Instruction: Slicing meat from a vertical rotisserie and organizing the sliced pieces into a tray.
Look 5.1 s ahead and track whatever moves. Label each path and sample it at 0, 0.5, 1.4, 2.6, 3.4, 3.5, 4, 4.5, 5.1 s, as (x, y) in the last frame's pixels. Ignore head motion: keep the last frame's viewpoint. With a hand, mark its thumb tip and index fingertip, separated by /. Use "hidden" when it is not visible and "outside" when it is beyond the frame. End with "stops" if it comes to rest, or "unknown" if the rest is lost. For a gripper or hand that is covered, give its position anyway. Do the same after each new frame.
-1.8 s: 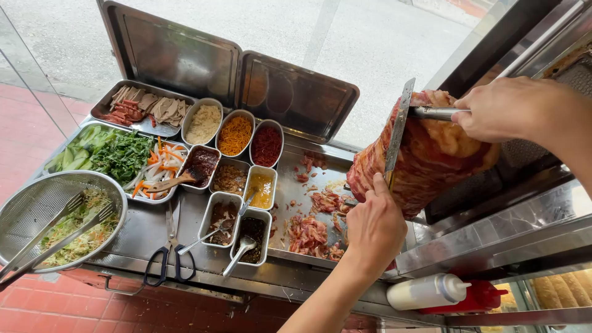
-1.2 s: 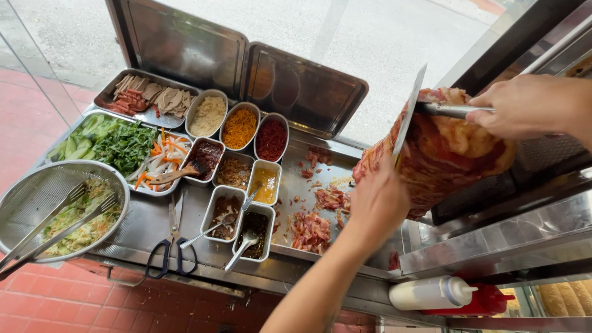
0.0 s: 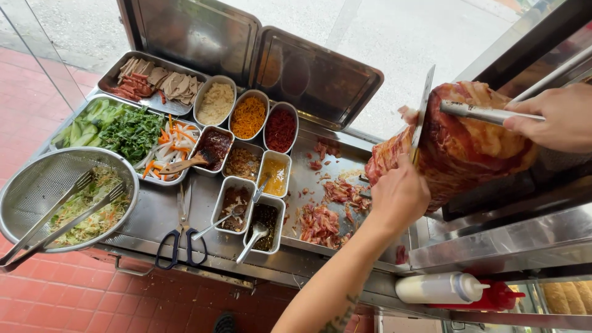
long carving knife: (422, 115) (406, 161) (406, 155) (401, 168) (380, 189) (380, 183) (381, 165) (362, 201) (422, 139)
steel meat tongs: (486, 114) (480, 120) (479, 121) (482, 128) (477, 130) (480, 131) (479, 131) (489, 140) (507, 130)
left hand: (409, 183)/(402, 171) (399, 221)/(388, 205) (399, 210)/(389, 199) (388, 227)/(377, 218) (373, 240)/(362, 224) (373, 230)/(363, 218) (377, 213)/(368, 209) (359, 240)/(349, 236) (406, 201)/(394, 181)
right hand: (509, 123)/(515, 113) (510, 127)/(511, 117) (505, 133)/(509, 119) (502, 141)/(505, 127) (502, 143)/(506, 129) (504, 145)/(506, 129) (503, 147)/(505, 130) (513, 156)/(516, 140) (537, 145)/(533, 126)

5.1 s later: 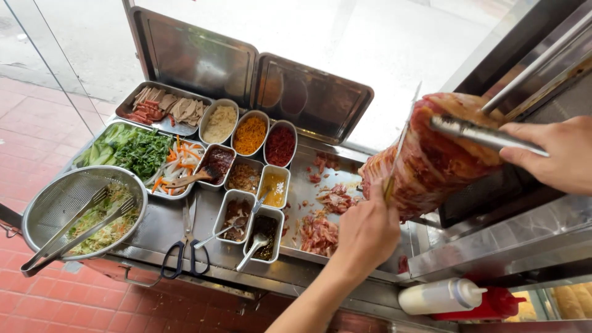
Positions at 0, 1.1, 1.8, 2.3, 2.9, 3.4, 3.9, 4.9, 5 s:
long carving knife: (401, 143) (415, 115) (401, 142) (404, 117) (389, 172) (394, 151) (385, 177) (373, 169) (370, 179)
steel meat tongs: (483, 135) (457, 120) (456, 121) (458, 119) (455, 122) (457, 123) (457, 124) (460, 131) (460, 134)
left hand: (389, 201)/(378, 183) (406, 173)/(398, 163) (400, 202)/(384, 175) (402, 177)/(392, 167) (389, 228)/(375, 207) (387, 208)/(378, 197) (375, 229)/(363, 214) (369, 216)/(359, 208) (364, 227)/(354, 220)
right hand: (511, 147)/(507, 131) (472, 129)/(479, 119) (474, 130)/(481, 118) (475, 129)/(481, 117) (474, 134)/(481, 123) (473, 136)/(483, 122) (475, 137)/(484, 121) (475, 147)/(484, 130) (474, 149)/(485, 131)

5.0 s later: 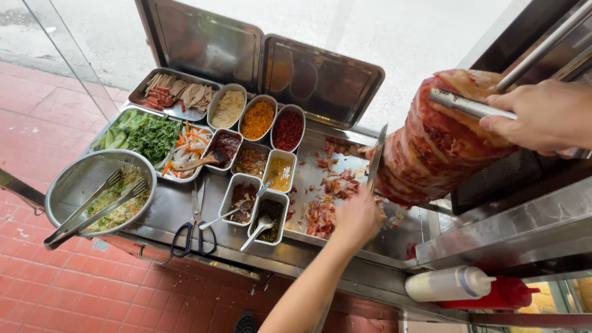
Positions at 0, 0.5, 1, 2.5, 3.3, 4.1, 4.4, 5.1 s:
long carving knife: (376, 159) (362, 176) (339, 196) (425, 98) (416, 106) (411, 119) (402, 152) (389, 165)
steel meat tongs: (472, 106) (470, 107) (490, 120) (478, 99) (477, 97) (476, 97) (472, 99) (471, 109)
pile of sliced meat: (327, 207) (327, 207) (336, 198) (331, 205) stops
left hand: (370, 209)/(361, 201) (357, 217)/(348, 213) (331, 230)/(324, 223) (422, 163)/(410, 152) (417, 170)/(404, 160) (412, 183)/(396, 167) (399, 206)/(387, 190) (384, 229)/(370, 206)
right hand: (486, 122)/(500, 103) (484, 126)/(496, 105) (513, 140)/(520, 115) (497, 108)/(506, 97) (499, 108)/(509, 102) (496, 109)/(505, 101) (495, 110)/(495, 103) (489, 124)/(502, 111)

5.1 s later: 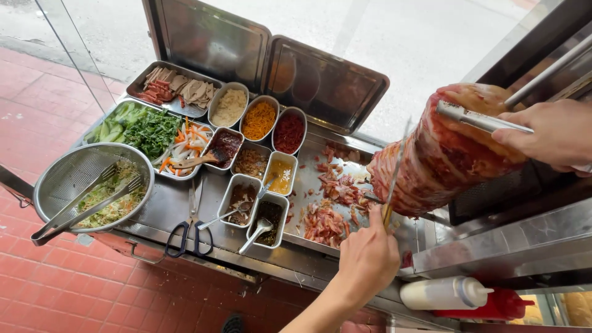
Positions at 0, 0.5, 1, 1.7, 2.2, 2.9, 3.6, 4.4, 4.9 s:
long carving knife: (397, 171) (408, 157) (394, 174) (387, 175) (381, 173) (374, 182) (343, 203) (319, 198) (294, 199)
steel meat tongs: (481, 120) (484, 117) (483, 116) (484, 121) (482, 126) (489, 129) (491, 134) (353, 214) (360, 216)
pile of sliced meat: (331, 213) (331, 213) (331, 213) (331, 213) (331, 213) (331, 213) (344, 208) (330, 213) (316, 180)
left hand: (388, 236)/(375, 211) (397, 215)/(382, 199) (380, 229)/(370, 210) (373, 226)/(365, 210) (368, 215)/(360, 201) (362, 223)/(354, 213) (347, 236)/(335, 224) (281, 230)/(282, 220) (249, 232)/(251, 215)
right hand: (499, 137)/(512, 124) (508, 134)/(516, 124) (500, 134)/(507, 125) (501, 139)/(512, 123) (503, 141)/(511, 124) (509, 148)/(517, 131) (510, 157)/(519, 134) (355, 236)/(375, 213) (353, 238)/(373, 225)

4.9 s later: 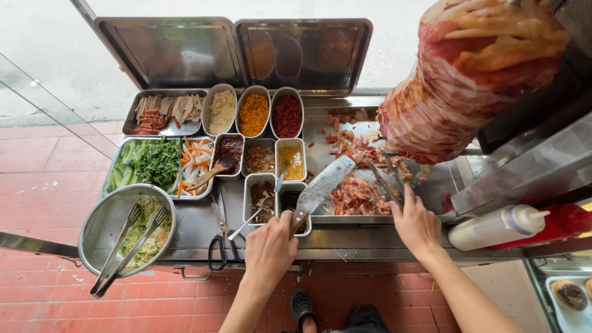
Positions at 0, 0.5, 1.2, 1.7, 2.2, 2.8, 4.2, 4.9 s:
long carving knife: (320, 190) (358, 144) (399, 54) (415, 40) (418, 13) (417, 55) (412, 71) (408, 100)
steel meat tongs: (390, 180) (420, 169) (480, 15) (486, 11) (474, 8) (486, 13) (489, 16) (480, 17)
left hand: (289, 236)/(284, 219) (350, 205)/(352, 197) (397, 126)/(391, 130) (416, 124)/(396, 109) (426, 92)/(414, 96) (426, 121)/(411, 107) (425, 140)/(414, 137) (413, 163)/(397, 159)
right hand: (391, 205)/(407, 185) (441, 200)/(454, 180) (513, 12)/outside (507, 11)/outside (500, 7)/outside (511, 10)/outside (520, 14)/outside (504, 25)/(510, 4)

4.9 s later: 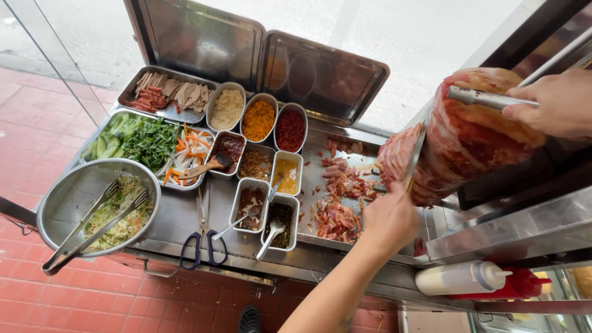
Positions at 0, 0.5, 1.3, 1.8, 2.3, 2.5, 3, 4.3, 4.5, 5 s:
long carving knife: (416, 154) (404, 169) (383, 175) (407, 141) (393, 169) (400, 150) (394, 162) (427, 105) (441, 94) (447, 69)
steel meat tongs: (489, 99) (486, 107) (489, 114) (492, 118) (487, 119) (495, 122) (492, 124) (495, 85) (489, 81) (488, 81)
meat stack on rotisserie spit: (459, 138) (459, 138) (459, 138) (459, 138) (459, 138) (459, 138) (459, 138) (458, 128) (455, 123) (455, 123)
left hand: (408, 211)/(393, 204) (392, 220)/(381, 209) (377, 217)/(367, 210) (398, 194)/(381, 174) (384, 217)/(372, 200) (391, 190)/(378, 187) (381, 206)/(371, 201) (417, 163)/(405, 151) (432, 165)/(416, 148) (441, 143)/(429, 140)
right hand: (509, 112)/(515, 96) (505, 118)/(511, 102) (512, 133)/(519, 112) (514, 139)/(518, 116) (513, 136)/(519, 116) (518, 139)/(522, 117) (513, 142)/(521, 119) (517, 95)/(526, 77) (508, 91)/(520, 73) (501, 90)/(512, 74)

